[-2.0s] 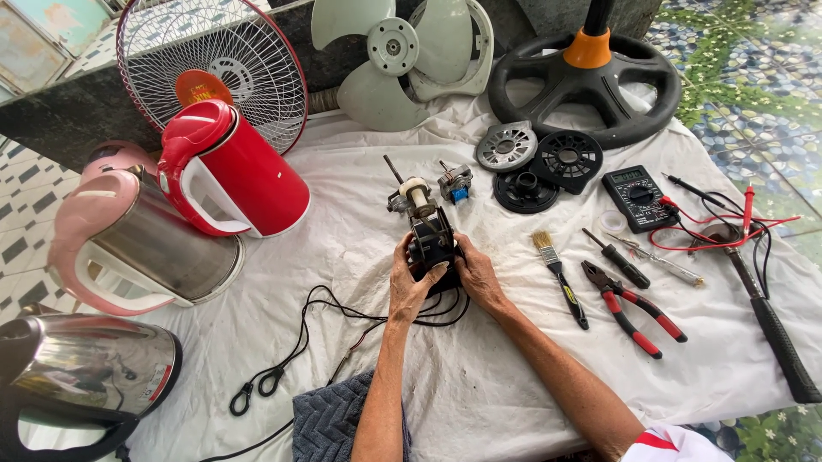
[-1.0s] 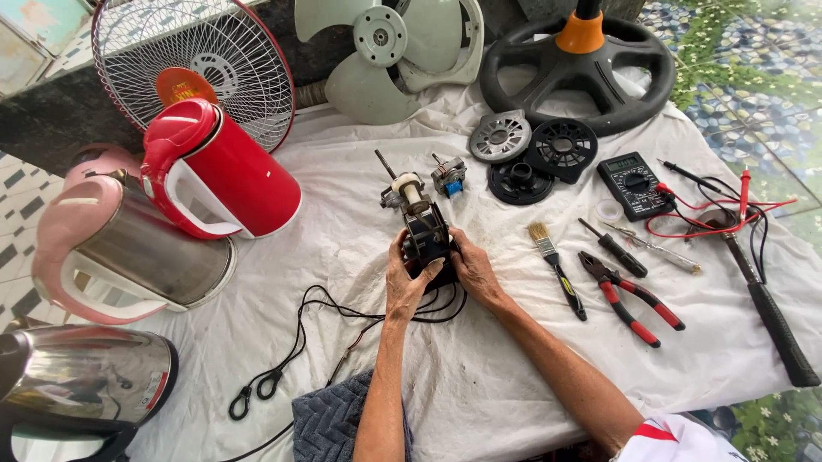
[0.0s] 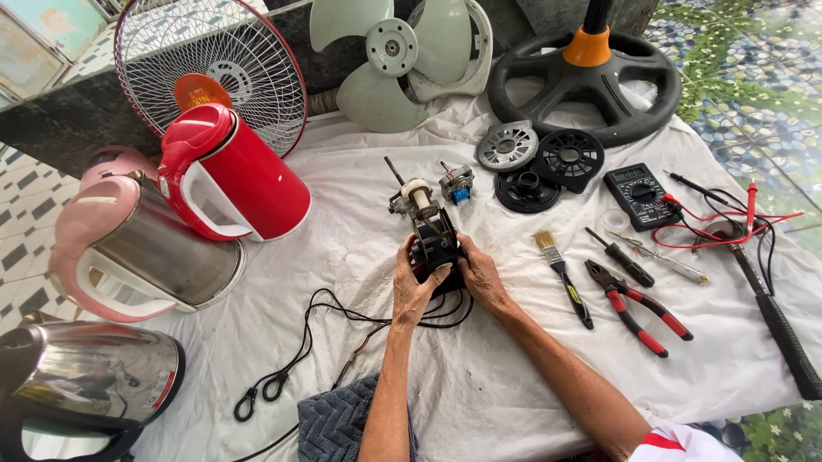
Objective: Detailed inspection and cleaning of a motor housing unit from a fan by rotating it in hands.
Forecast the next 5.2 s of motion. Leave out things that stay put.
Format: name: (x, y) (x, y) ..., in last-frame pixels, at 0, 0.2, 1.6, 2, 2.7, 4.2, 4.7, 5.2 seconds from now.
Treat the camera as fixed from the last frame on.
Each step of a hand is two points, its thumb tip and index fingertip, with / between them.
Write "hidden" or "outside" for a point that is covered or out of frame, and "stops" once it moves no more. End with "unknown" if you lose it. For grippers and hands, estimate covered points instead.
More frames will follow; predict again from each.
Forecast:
left hand: (452, 268)/(415, 233) (452, 268)/(416, 233) (423, 261)/(414, 249) stops

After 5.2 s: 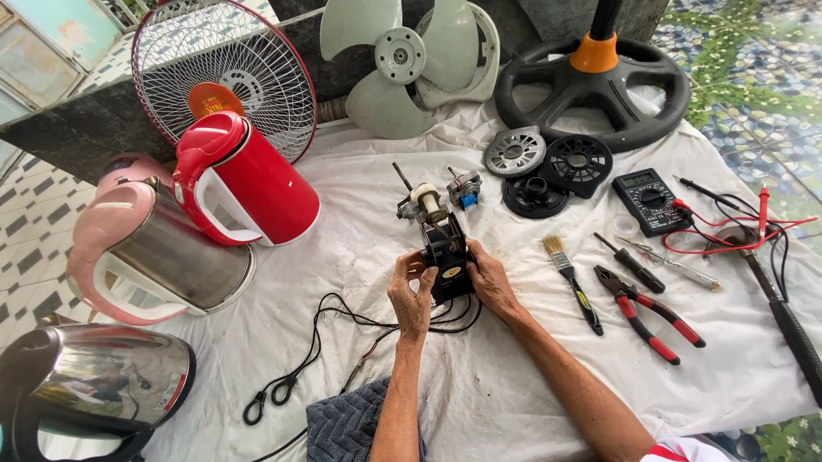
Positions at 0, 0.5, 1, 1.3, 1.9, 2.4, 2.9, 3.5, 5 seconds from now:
left hand: (435, 264)/(424, 252) (449, 267)/(418, 233) (439, 265)/(417, 233) (445, 265)/(418, 232) (460, 271)/(420, 233) (462, 274)/(423, 237) stops

